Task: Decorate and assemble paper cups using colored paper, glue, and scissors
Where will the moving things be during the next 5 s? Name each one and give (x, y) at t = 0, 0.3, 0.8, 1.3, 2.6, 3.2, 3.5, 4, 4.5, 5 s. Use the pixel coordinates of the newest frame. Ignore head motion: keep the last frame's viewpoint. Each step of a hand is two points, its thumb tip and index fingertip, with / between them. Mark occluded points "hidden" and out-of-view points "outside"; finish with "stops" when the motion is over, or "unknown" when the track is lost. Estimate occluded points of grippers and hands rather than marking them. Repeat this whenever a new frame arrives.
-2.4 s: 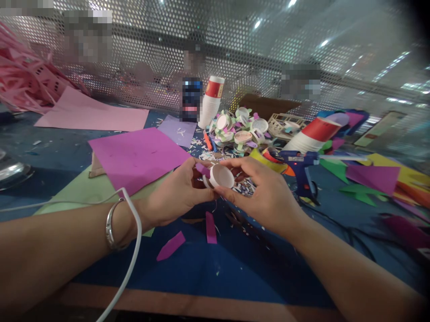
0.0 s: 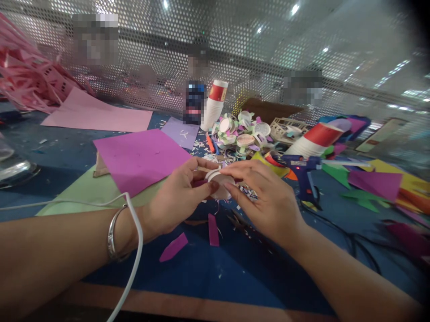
white paper cup base with purple strip: (215, 178) (216, 182) (223, 186) (224, 183) (219, 175) (218, 174) (216, 174) (217, 175) (217, 175) (217, 179)
plain white paper cup base: (223, 185) (225, 190) (231, 192) (230, 188) (226, 173) stops
left hand: (224, 182)/(220, 171) (228, 192)/(222, 176) (236, 190)/(235, 182) (233, 184)/(230, 185) (232, 178)/(232, 177) (233, 180)/(231, 178) (229, 180)/(230, 177) (227, 182)/(229, 181) (224, 183)/(221, 186) (217, 172)/(222, 176)
right hand: (229, 184)/(221, 173) (231, 181)/(222, 176) (231, 177)/(228, 176) (234, 176)/(229, 178) (236, 182)/(233, 182) (235, 184)/(231, 184) (231, 186)/(228, 183) (227, 189)/(225, 185) (223, 191)/(221, 189) (226, 191)/(224, 190)

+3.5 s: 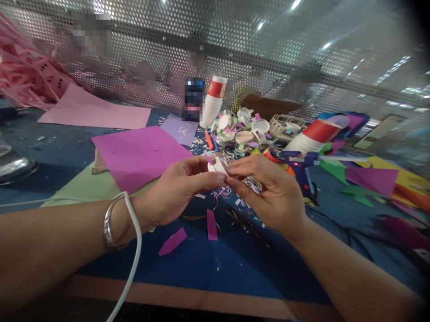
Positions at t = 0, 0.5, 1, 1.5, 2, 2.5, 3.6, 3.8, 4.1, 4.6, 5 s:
left hand: (227, 175)/(228, 172) (226, 177)/(228, 176) (222, 178)/(220, 181) (216, 167)/(221, 172) (216, 167)/(212, 165) (214, 171)/(205, 167) (229, 186)/(215, 163) (227, 186)/(214, 164) (227, 189)/(218, 166) (229, 187)/(225, 171) (228, 181)/(229, 177)
right hand: (229, 181)/(226, 178) (225, 184)/(223, 181) (222, 186)/(220, 184) (224, 186)/(223, 185) (226, 185)/(223, 184) (226, 184)/(223, 184) (228, 181)/(231, 189) (227, 183)/(232, 190) (225, 183)/(230, 191) (229, 179)/(230, 184) (229, 178)/(226, 177)

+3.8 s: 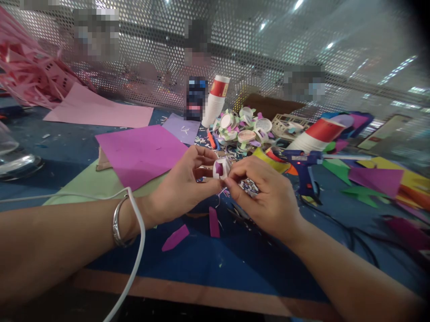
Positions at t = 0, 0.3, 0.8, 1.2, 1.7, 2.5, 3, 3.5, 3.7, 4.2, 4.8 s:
white paper cup base with purple strip: (218, 169) (220, 170) (220, 173) (219, 171) (221, 171) (223, 170) (220, 168) (220, 167) (218, 165) (220, 165) (214, 161)
plain white paper cup base: (224, 167) (225, 168) (223, 170) (222, 169) (224, 169) (226, 168) (223, 168) (223, 166) (221, 164) (221, 163) (214, 160)
left hand: (229, 183)/(217, 161) (230, 186)/(221, 164) (231, 185)/(227, 169) (231, 178)/(231, 174) (231, 174)/(233, 174) (234, 171)/(232, 173) (228, 166)/(226, 172) (230, 167)/(220, 172) (231, 169)/(215, 170) (230, 168)/(231, 164) (213, 161)/(212, 158)
right hand: (230, 180)/(235, 187) (228, 181)/(232, 188) (231, 176)/(233, 182) (231, 176)/(229, 175) (233, 175)/(230, 175) (235, 175)/(235, 179) (236, 172)/(226, 172) (236, 174)/(226, 174) (237, 177)/(226, 175) (231, 181)/(222, 177) (227, 176)/(228, 159)

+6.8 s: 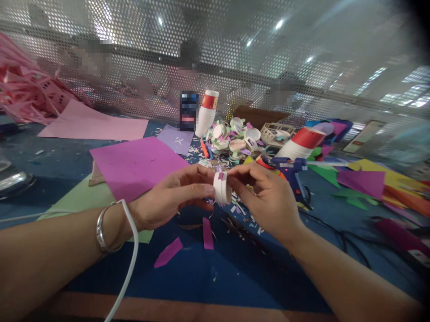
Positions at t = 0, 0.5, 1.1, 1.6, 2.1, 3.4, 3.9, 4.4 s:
white paper cup base with purple strip: (220, 188) (219, 189) (213, 185) (207, 171) (206, 174) (208, 191) (201, 186) (200, 186)
plain white paper cup base: (225, 188) (224, 189) (215, 183) (207, 169) (206, 172) (208, 190) (201, 185) (200, 185)
left hand: (217, 187)/(222, 181) (220, 194)/(218, 181) (205, 179)/(213, 176) (211, 168)/(216, 169) (212, 171)/(214, 172) (212, 191)/(211, 182) (199, 173)/(199, 167) (206, 195)/(201, 167)
right hand: (229, 178)/(227, 178) (228, 179)/(225, 180) (226, 179)/(226, 177) (219, 184)/(219, 189) (215, 187)/(220, 199) (226, 194)/(225, 202) unknown

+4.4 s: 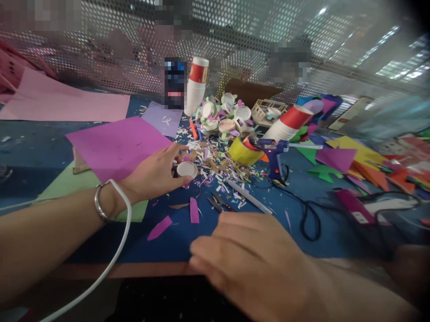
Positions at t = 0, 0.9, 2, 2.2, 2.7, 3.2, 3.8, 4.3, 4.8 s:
white paper cup base with purple strip: (187, 170) (178, 190) (178, 190) (178, 190) (178, 190) (185, 181) (198, 179) stops
plain white paper cup base: (187, 169) (178, 189) (178, 189) (178, 189) (178, 189) (185, 180) (198, 178) stops
magenta paper sheet: (116, 145) (116, 145) (107, 132) stops
slim silver craft knife: (250, 198) (245, 193) hidden hidden hidden (240, 197) hidden hidden hidden
left hand: (193, 178)/(188, 150) (184, 172)/(178, 149) unknown

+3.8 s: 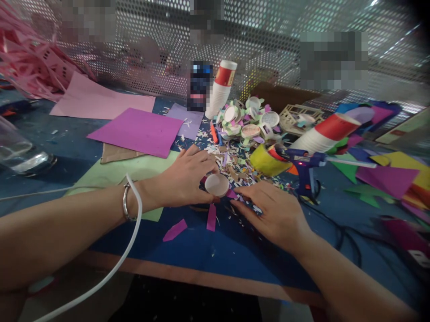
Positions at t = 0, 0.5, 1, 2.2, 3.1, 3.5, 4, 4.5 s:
light green paper sheet: (121, 175) (121, 175) (121, 175) (121, 175) (121, 175) (121, 175) (121, 175) (139, 179)
right hand: (237, 201)/(235, 193) (244, 203)/(233, 198) (242, 203)/(234, 197) (242, 199)/(240, 197) (243, 202)/(239, 202) stops

